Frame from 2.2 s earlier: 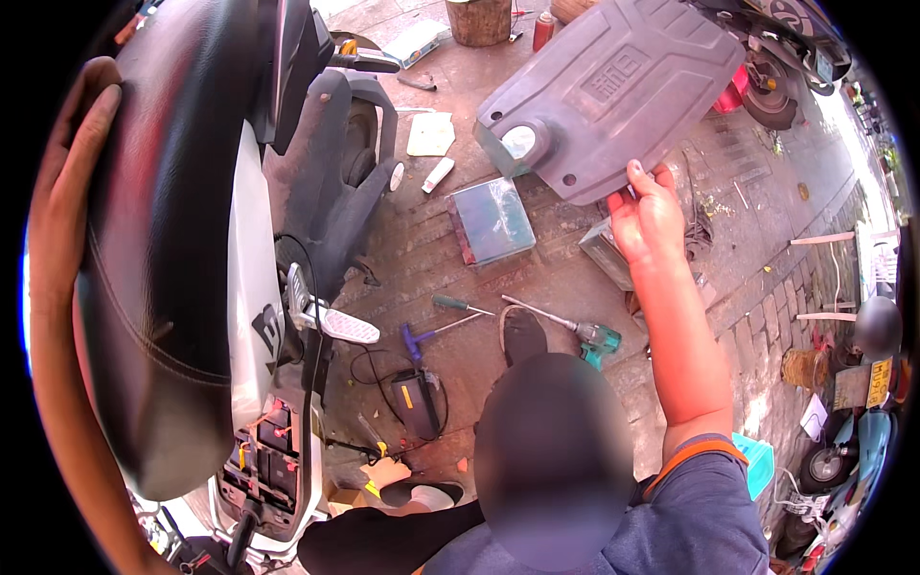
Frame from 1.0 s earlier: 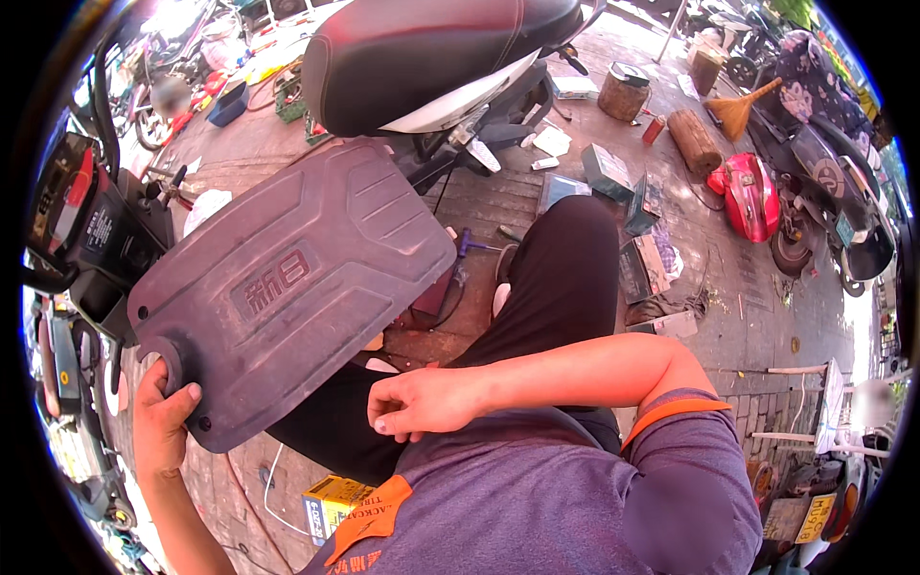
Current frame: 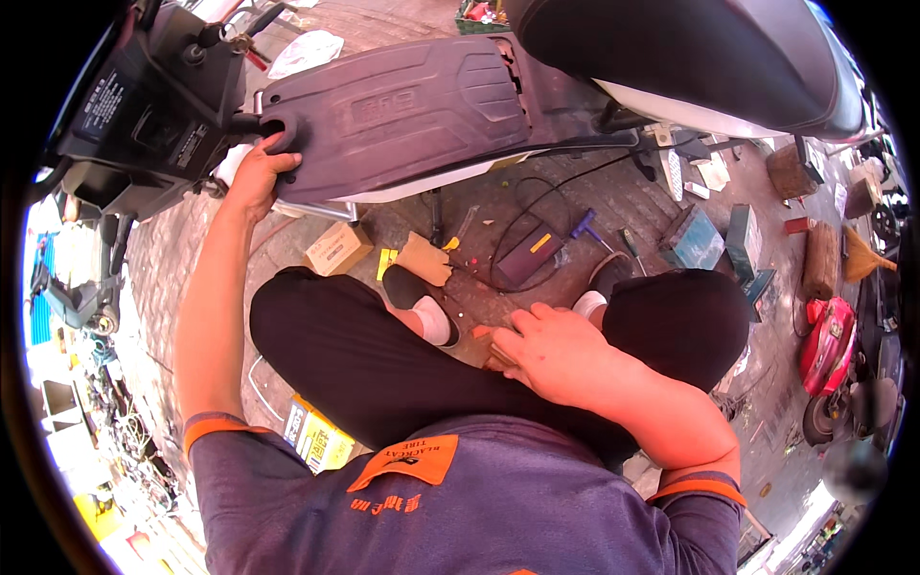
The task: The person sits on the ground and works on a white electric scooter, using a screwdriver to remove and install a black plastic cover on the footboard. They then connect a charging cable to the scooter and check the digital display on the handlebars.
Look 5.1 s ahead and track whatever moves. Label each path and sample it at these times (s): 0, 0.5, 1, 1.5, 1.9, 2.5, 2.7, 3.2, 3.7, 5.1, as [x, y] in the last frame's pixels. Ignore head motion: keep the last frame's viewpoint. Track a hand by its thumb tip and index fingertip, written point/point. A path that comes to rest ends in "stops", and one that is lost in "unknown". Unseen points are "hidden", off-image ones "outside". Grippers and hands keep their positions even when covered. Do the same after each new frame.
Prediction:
left hand: [292, 156]/[296, 133] [301, 147]/[300, 140] [314, 148]/[289, 151] [296, 142]/[285, 140] [288, 140]/[280, 135] [276, 141]/[265, 136] [279, 141]/[270, 136] [293, 144]/[276, 146] [309, 146]/[298, 148] [317, 164]/[304, 160]
right hand: [514, 372]/[511, 338] [511, 376]/[505, 340] [508, 373]/[505, 338] [515, 378]/[510, 341] [531, 385]/[517, 342] [545, 395]/[531, 355] [558, 396]/[539, 362] [548, 404]/[532, 361] [449, 333]/[429, 269] [471, 119]/[479, 77]

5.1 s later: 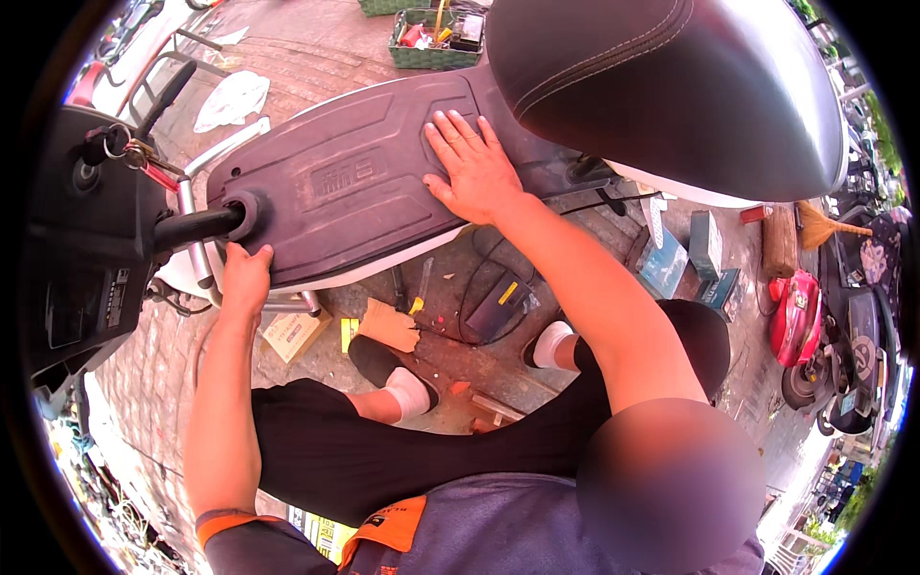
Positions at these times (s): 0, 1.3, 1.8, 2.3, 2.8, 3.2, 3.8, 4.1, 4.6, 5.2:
dark plastic footboard cover: [352, 175] [353, 179] [366, 178] [372, 167] [360, 172] stops
left hand: [261, 247]/[246, 242] [287, 306]/[275, 276] [243, 285]/[233, 285] [264, 272]/[260, 267] [260, 270]/[257, 271] [254, 292]/[252, 290] [252, 269]/[247, 261] [256, 254]/[252, 263] [239, 243]/[241, 244] [246, 249]/[248, 242]
right hand: [426, 180]/[430, 128] [338, 255]/[313, 195] [307, 267]/[269, 236] [298, 274]/[255, 256] [331, 295]/[302, 281] [470, 300]/[467, 296] [541, 247]/[545, 242] [523, 289]/[527, 277] [710, 298]/[702, 292] [592, 273]/[602, 263]

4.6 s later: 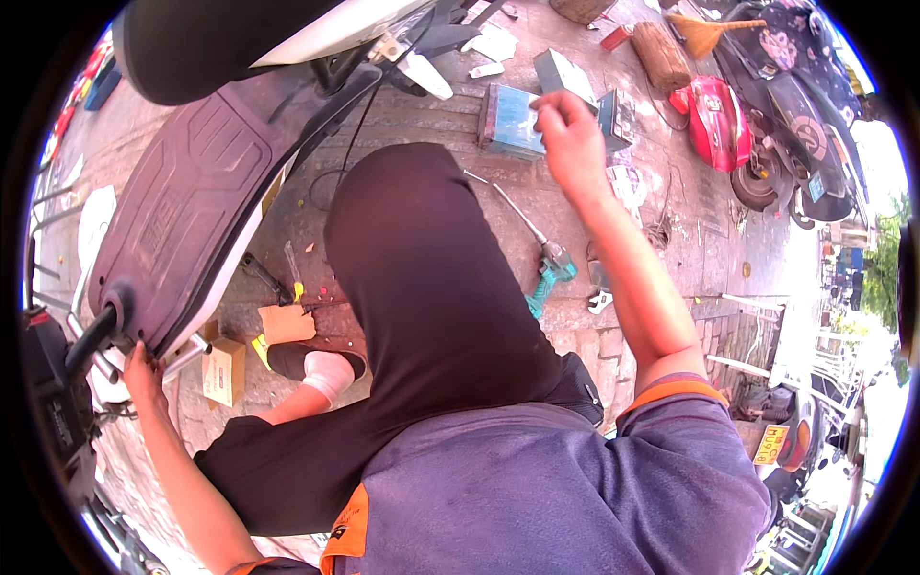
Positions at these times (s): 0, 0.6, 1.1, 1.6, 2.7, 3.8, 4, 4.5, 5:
screwdriver with dark green handle: [474, 177] hidden hidden [138, 264] [155, 309] [150, 312] [149, 312] [143, 308] [150, 304]
left hand: [136, 343]/[140, 343] [136, 344]/[137, 338] [146, 332]/[144, 327] [149, 323]/[148, 316] [147, 341]/[147, 327] stops
right hand: [533, 114]/[523, 114] [449, 170]/[454, 155] [487, 141]/[499, 134] [142, 286]/[126, 263] [148, 324]/[140, 321] [146, 334]/[144, 316] [145, 334]/[144, 317] [138, 333]/[134, 317] [145, 325]/[135, 319]

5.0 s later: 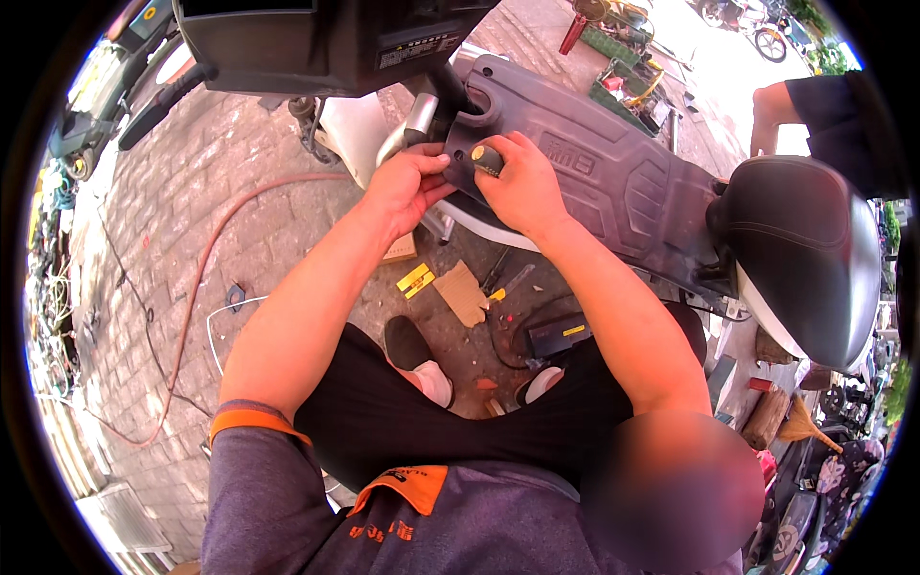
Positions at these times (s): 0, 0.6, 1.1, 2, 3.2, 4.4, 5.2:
screwdriver with dark green handle: [487, 160] [454, 165] [477, 189] [486, 173] [478, 240] [412, 197] [446, 220]
left hand: [444, 156]/[455, 147] [432, 161]/[441, 148] [440, 148]/[454, 142] [437, 144]/[454, 146] [465, 233]/[476, 225] [395, 215]/[407, 174] [427, 234]/[424, 174]
right hand: [485, 168]/[482, 150] [461, 180]/[462, 156] [457, 202]/[470, 153] [474, 174]/[482, 157] [460, 185]/[462, 173] [443, 206]/[462, 212] [498, 80]/[516, 55]

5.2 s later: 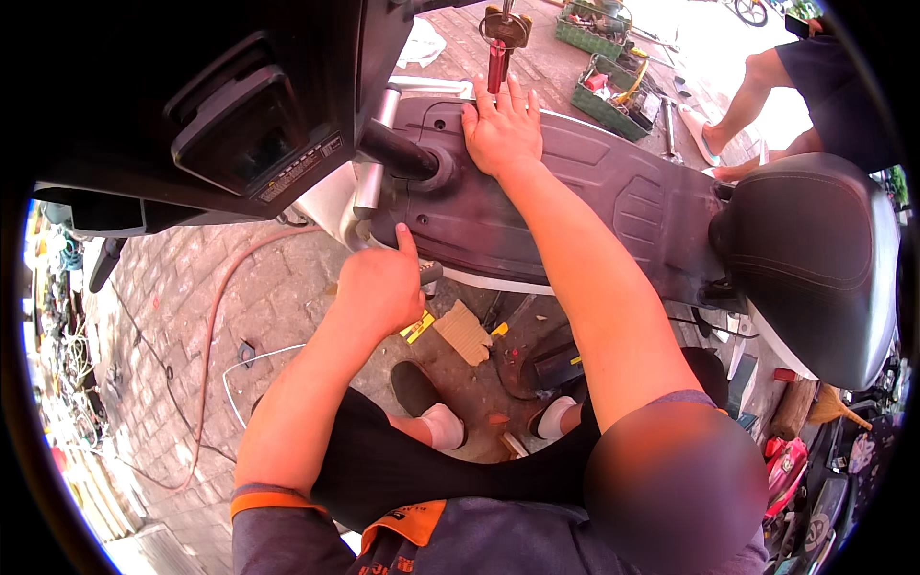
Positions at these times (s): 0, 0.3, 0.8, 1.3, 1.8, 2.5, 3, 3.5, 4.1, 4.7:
screwdriver with dark green handle: [428, 273] [426, 251] [516, 254] [539, 232] [534, 233] [507, 238] [471, 198] [420, 213] [398, 214] hidden
left hand: [410, 291]/[400, 227] [421, 278]/[411, 242] [446, 282]/[456, 268] [449, 245]/[456, 238] [434, 245]/[448, 232] [420, 238]/[429, 226] [423, 226]/[430, 195] [420, 230]/[429, 202] [420, 203]/[423, 201] [412, 193]/[406, 187]
right hand: [467, 107]/[483, 74] [472, 197]/[484, 156] [533, 255]/[542, 237] [556, 227]/[564, 216] [557, 228]/[563, 216] [520, 235]/[538, 233] [463, 210]/[493, 191] [431, 207]/[433, 178] [409, 208]/[414, 169] [392, 218]/[401, 189]

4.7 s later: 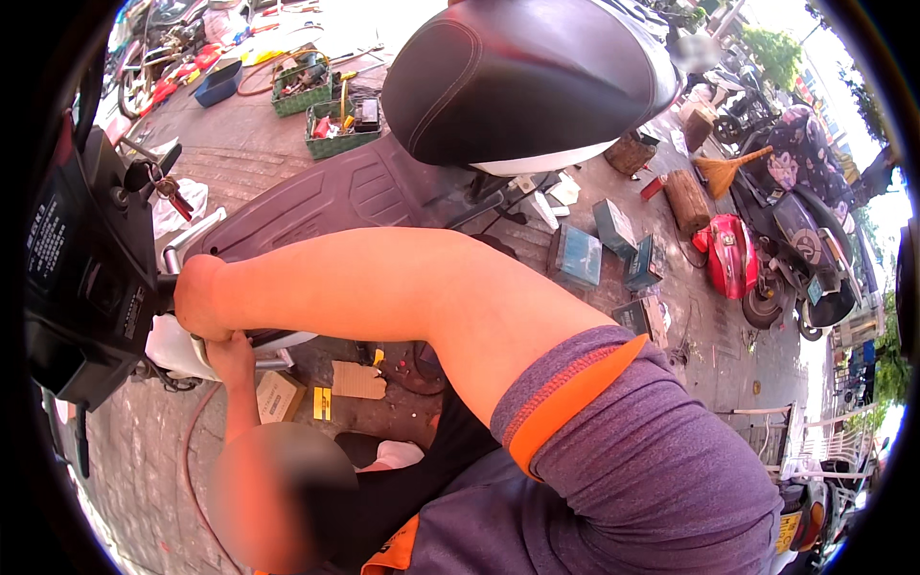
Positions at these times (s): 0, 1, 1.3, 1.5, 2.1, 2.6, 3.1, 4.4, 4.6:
left hand: [232, 319]/[228, 318] [237, 324]/[226, 320] [232, 324]/[227, 323] [227, 309]/[212, 304] [196, 291]/[192, 297] [180, 284]/[171, 296] [176, 306]/[171, 300] [176, 323]/[168, 315] [191, 326]/[187, 310]
right hand: [215, 338]/[211, 318] [201, 342]/[209, 318] [208, 340]/[209, 320] [201, 339]/[204, 321] [577, 207]/[576, 203] [606, 195]/[606, 189] [589, 175]/[585, 165] [578, 178]/[574, 174] [580, 180]/[577, 174]

